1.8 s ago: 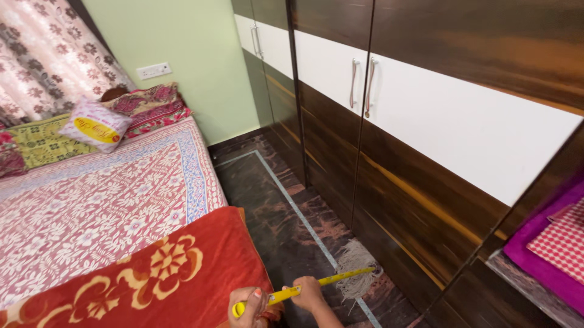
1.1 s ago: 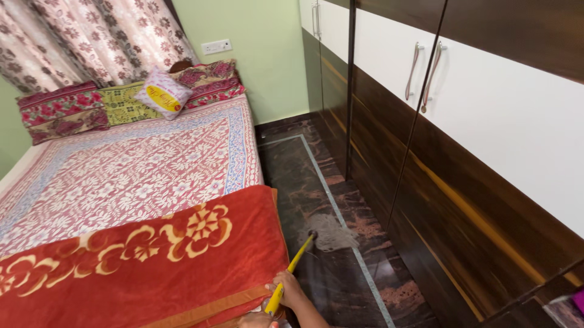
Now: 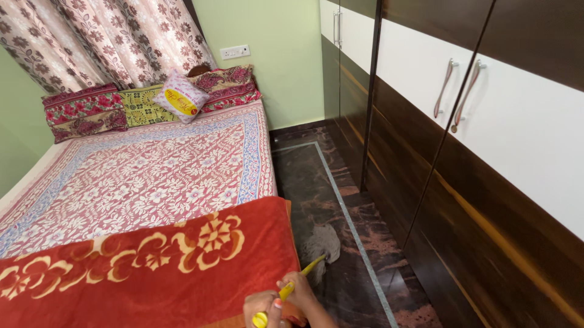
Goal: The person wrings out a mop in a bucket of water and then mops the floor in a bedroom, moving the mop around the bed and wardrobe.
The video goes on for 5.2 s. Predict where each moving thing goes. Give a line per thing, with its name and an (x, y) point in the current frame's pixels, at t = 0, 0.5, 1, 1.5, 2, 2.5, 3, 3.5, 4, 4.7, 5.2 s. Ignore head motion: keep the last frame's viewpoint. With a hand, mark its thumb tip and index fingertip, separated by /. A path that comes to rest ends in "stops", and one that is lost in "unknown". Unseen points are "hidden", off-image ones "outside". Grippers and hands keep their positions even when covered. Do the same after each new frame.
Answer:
yellow-handled string mop: (305, 272) (306, 253) (310, 252) (334, 234) (350, 242) (355, 235) (350, 208) (337, 214) (294, 225) (297, 217) (288, 194)
left hand: (279, 301)/(272, 312) (273, 287)/(267, 298) (235, 249)/(238, 256) (289, 260)/(293, 269) (295, 241)/(294, 261) (302, 242)/(297, 246) (336, 235)/(320, 241) (325, 256)/(312, 260) (295, 266)/(284, 273) (302, 224)/(291, 239) (296, 211)/(288, 223)
right hand: (275, 282)/(290, 288) (277, 268)/(290, 272) (262, 253)/(279, 261) (302, 247)/(314, 253) (307, 241)/(320, 256) (314, 238)/(325, 250) (325, 220)/(333, 227) (313, 225)/(324, 230) (273, 245)/(286, 247) (277, 245)/(289, 238) (273, 217)/(282, 213)

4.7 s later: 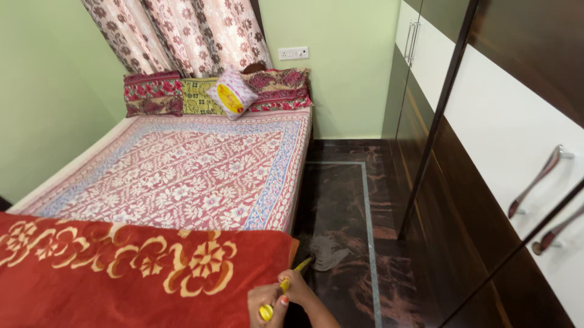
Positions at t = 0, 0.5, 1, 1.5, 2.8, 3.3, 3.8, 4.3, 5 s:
yellow-handled string mop: (296, 271) (299, 233) (300, 214) (300, 194) (303, 164) (304, 156) (305, 151) (313, 145) (319, 147)
left hand: (285, 297)/(269, 309) (296, 263)/(285, 272) (289, 234)/(283, 244) (284, 205)/(284, 216) (298, 183)/(295, 190) (297, 173)/(296, 178) (275, 151)/(271, 159) (292, 152)/(296, 157) (281, 143)/(281, 150)
right hand: (272, 288)/(287, 284) (279, 251)/(290, 250) (286, 237)/(286, 229) (286, 219)/(287, 212) (295, 186)/(293, 181) (296, 175)/(295, 171) (282, 166)/(288, 165) (296, 164)/(301, 164) (293, 157)/(303, 162)

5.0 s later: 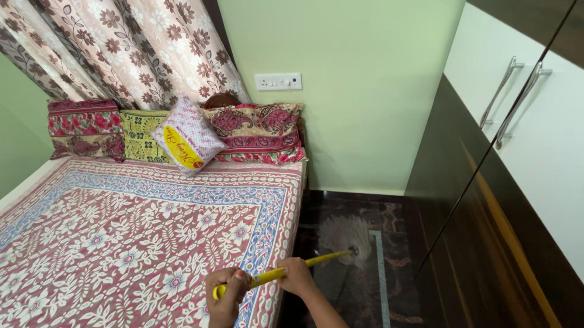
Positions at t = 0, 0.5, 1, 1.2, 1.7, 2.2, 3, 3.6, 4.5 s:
yellow-handled string mop: (312, 261) (343, 242) (339, 256) (343, 253) (369, 240) (354, 268) outside outside outside
left hand: (238, 274)/(238, 288) (311, 282)/(309, 296) (269, 265)/(268, 273) (285, 273)/(278, 281) (345, 285)/(335, 297) (288, 281)/(281, 297) (263, 310)/outside outside outside
right hand: (270, 268)/(286, 274) (315, 258)/(328, 261) (296, 257)/(311, 267) (305, 252)/(317, 265) (341, 255)/(351, 255) (309, 267)/(327, 278) (303, 315)/(321, 320) outside outside

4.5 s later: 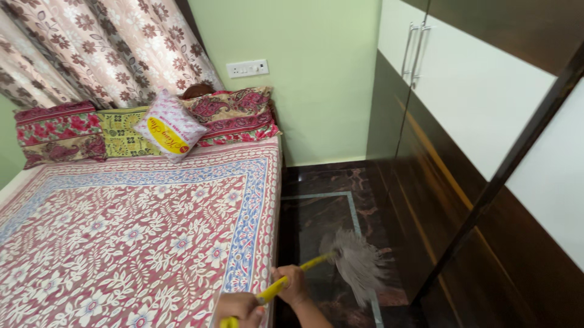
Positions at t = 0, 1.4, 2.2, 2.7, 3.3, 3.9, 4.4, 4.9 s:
yellow-handled string mop: (306, 266) (287, 247) (307, 253) (318, 252) (334, 261) (340, 276) outside outside
left hand: (259, 306)/(246, 316) (258, 293)/(264, 306) (247, 279)/(255, 292) (266, 278)/(269, 286) (281, 287)/(279, 295) (271, 296)/(270, 319) outside outside
right hand: (270, 269)/(281, 280) (265, 271)/(275, 271) (272, 262)/(282, 271) (283, 262)/(298, 269) (301, 264)/(311, 273) (300, 278)/(312, 288) outside outside

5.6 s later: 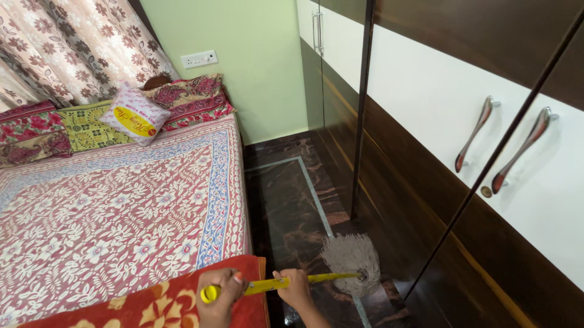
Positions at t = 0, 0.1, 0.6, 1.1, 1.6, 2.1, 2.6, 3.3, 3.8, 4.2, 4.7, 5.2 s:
yellow-handled string mop: (316, 278) (320, 275) (325, 267) (274, 277) (260, 283) (263, 257) (264, 280) (282, 271) (288, 282) (307, 269) (305, 292) (319, 267)
left hand: (237, 277)/(222, 299) (248, 285)/(228, 305) (280, 317)/outside outside (234, 324)/outside (251, 302)/(244, 317) (185, 295)/(186, 313) (206, 306)/(214, 326) (194, 303)/(190, 322) (255, 312)/outside (209, 287)/(196, 312) (270, 317)/outside
right hand: (273, 271)/(285, 285) (275, 272)/(288, 282) (289, 279)/(304, 287) (242, 305)/(260, 306) (235, 306)/(246, 302) (240, 280)/(257, 277) (222, 291)/(233, 290) (241, 287)/(261, 292) (242, 284)/(257, 295) (276, 287)/(289, 291) (258, 290)/(274, 298) (287, 285)/(299, 290)

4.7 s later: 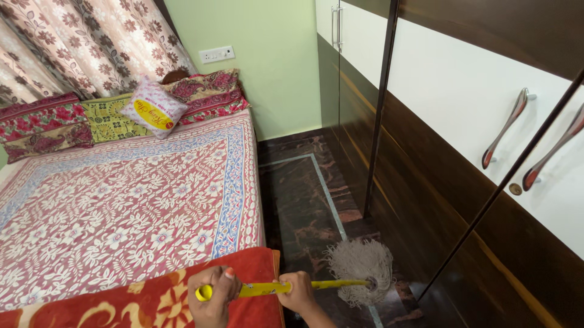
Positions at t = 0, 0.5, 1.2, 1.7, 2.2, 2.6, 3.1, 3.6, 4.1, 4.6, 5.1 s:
yellow-handled string mop: (320, 284) (333, 262) (347, 317) (339, 303) (279, 310) (281, 300) (287, 272) (284, 302) (309, 274) (303, 312) (343, 281)
left hand: (227, 272)/(215, 296) (283, 308)/(273, 327) (241, 299)/(226, 324) outside outside outside (266, 323)/outside (184, 287)/(185, 312) (259, 319)/(257, 321) (192, 284)/(198, 301) (288, 318)/outside
right hand: (272, 280)/(288, 289) (299, 278)/(312, 283) (292, 302)/(303, 315) (293, 310)/(306, 320) outside (247, 320)/(257, 317) (260, 289)/(277, 292) (238, 296)/(254, 301) (278, 284)/(288, 292) (261, 290)/(274, 305) (308, 293)/(317, 298)

